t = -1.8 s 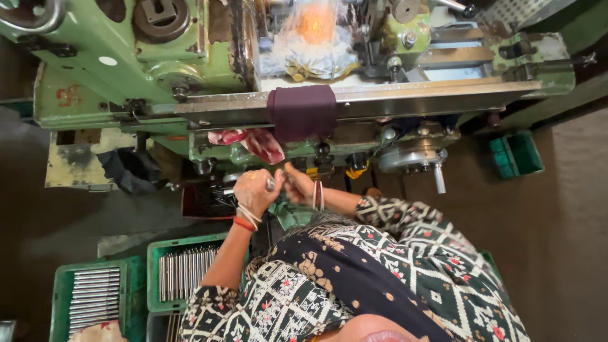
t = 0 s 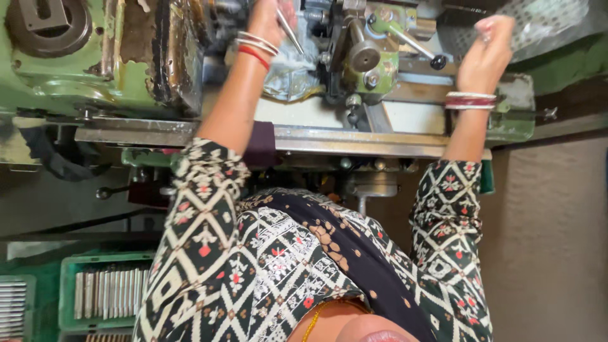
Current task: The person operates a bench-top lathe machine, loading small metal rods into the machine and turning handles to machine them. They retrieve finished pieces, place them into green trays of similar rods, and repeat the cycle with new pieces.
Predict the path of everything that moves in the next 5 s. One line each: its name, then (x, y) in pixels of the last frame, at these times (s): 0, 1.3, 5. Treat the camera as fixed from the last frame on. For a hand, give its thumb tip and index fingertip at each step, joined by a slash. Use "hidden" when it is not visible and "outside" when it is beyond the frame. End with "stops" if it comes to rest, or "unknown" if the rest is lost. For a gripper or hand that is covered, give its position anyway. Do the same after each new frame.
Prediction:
steel rod: (289, 31) (294, 26) (277, 12)
left hand: outside outside (306, 16)/(297, 20)
right hand: (479, 38)/(477, 32) (436, 56)/(434, 53) (551, 134)/(559, 122)

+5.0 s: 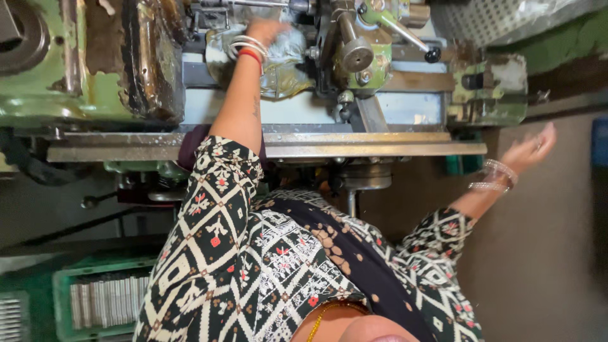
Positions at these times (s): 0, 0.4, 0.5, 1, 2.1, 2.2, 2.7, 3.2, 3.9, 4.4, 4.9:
steel rod: hidden hidden hidden hidden (132, 259) (154, 243) hidden hidden hidden hidden hidden
ring-shaped metal drive clamp: hidden hidden hidden (182, 197) (167, 239) (164, 227) (216, 148) (265, 156) (271, 153) (186, 204) (152, 216)
small metal hex key: hidden hidden hidden hidden hidden hidden (227, 155) (273, 162) (278, 160) (227, 182) (162, 211)
right hand: (543, 125)/(552, 113) (429, 147)/(431, 150) (431, 156)/(434, 159) (239, 183)/(240, 191) (171, 227)/(175, 235) (168, 215)/(169, 222) (218, 147)/(219, 152) (266, 154)/(267, 160) (274, 152)/(274, 158) (179, 194)/(187, 195) (155, 209)/(162, 204)

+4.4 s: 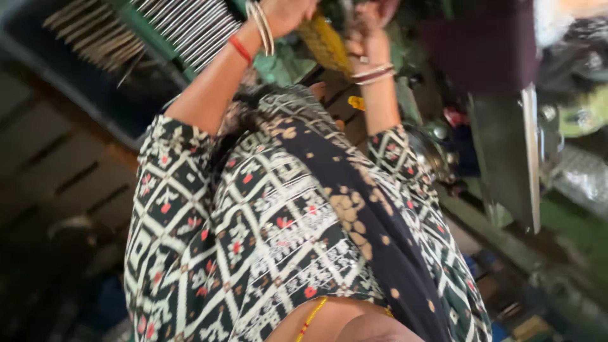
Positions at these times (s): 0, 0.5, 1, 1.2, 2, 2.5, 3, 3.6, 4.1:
steel rod: hidden (317, 31) outside (305, 17) outside outside outside outside outside
ring-shaped metal drive clamp: (350, 11) outside (341, 33) (333, 20) outside outside hidden hidden hidden
small metal hex key: (398, 45) outside (402, 43) (414, 58) (462, 118) (547, 165) outside hidden hidden
right hand: outside/(360, 5) outside (351, 33)/(339, 55) (324, 79)/(326, 102) (459, 116)/(454, 118) (545, 157)/(544, 158) outside outside outside

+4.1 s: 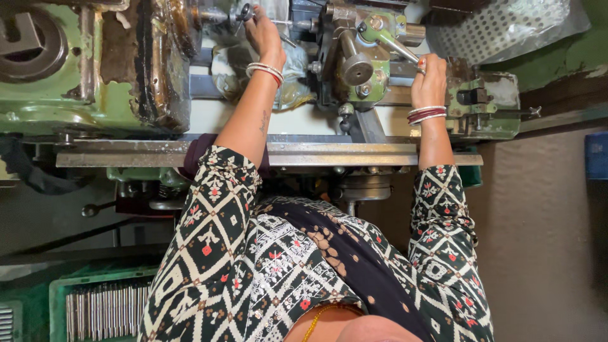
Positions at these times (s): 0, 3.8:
left hand: outside (186, 73)/(174, 85)
right hand: (424, 64)/(422, 59) (419, 176)/(421, 168)

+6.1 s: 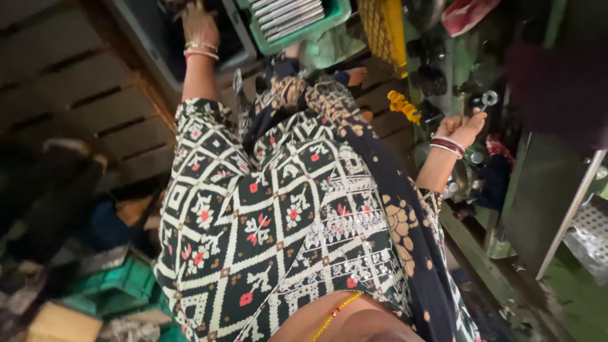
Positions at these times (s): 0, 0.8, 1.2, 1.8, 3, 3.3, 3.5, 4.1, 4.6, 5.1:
steel rod: hidden outside outside (461, 42) (447, 23) outside (517, 54) outside outside outside
ring-shaped metal drive clamp: (489, 98) (480, 66) (473, 8) (506, 28) (447, 23) outside (517, 54) hidden hidden outside
small metal hex key: (482, 109) (473, 78) (488, 69) (518, 50) (493, 138) (489, 154) (537, 189) hidden hidden hidden
right hand: (496, 108)/(482, 105) (486, 73)/(476, 75) (478, 13)/(467, 17) (518, 56)/(524, 50) (463, 96)/(452, 97) (491, 154)/(483, 152) (534, 187)/(529, 185) outside outside outside

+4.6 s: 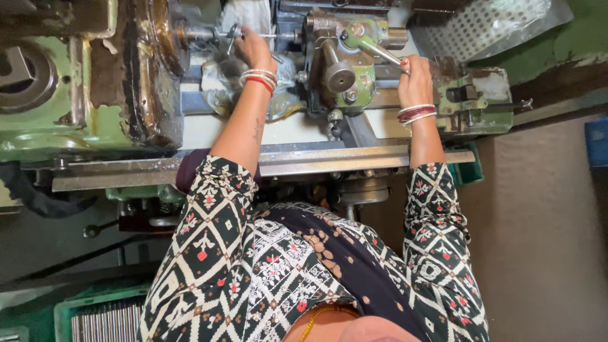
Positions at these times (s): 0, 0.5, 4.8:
tailstock lever with black knob: (383, 53) (381, 52) (398, 68)
right hand: (406, 61)/(406, 60) (407, 63)/(406, 61) (527, 141)/(539, 128)

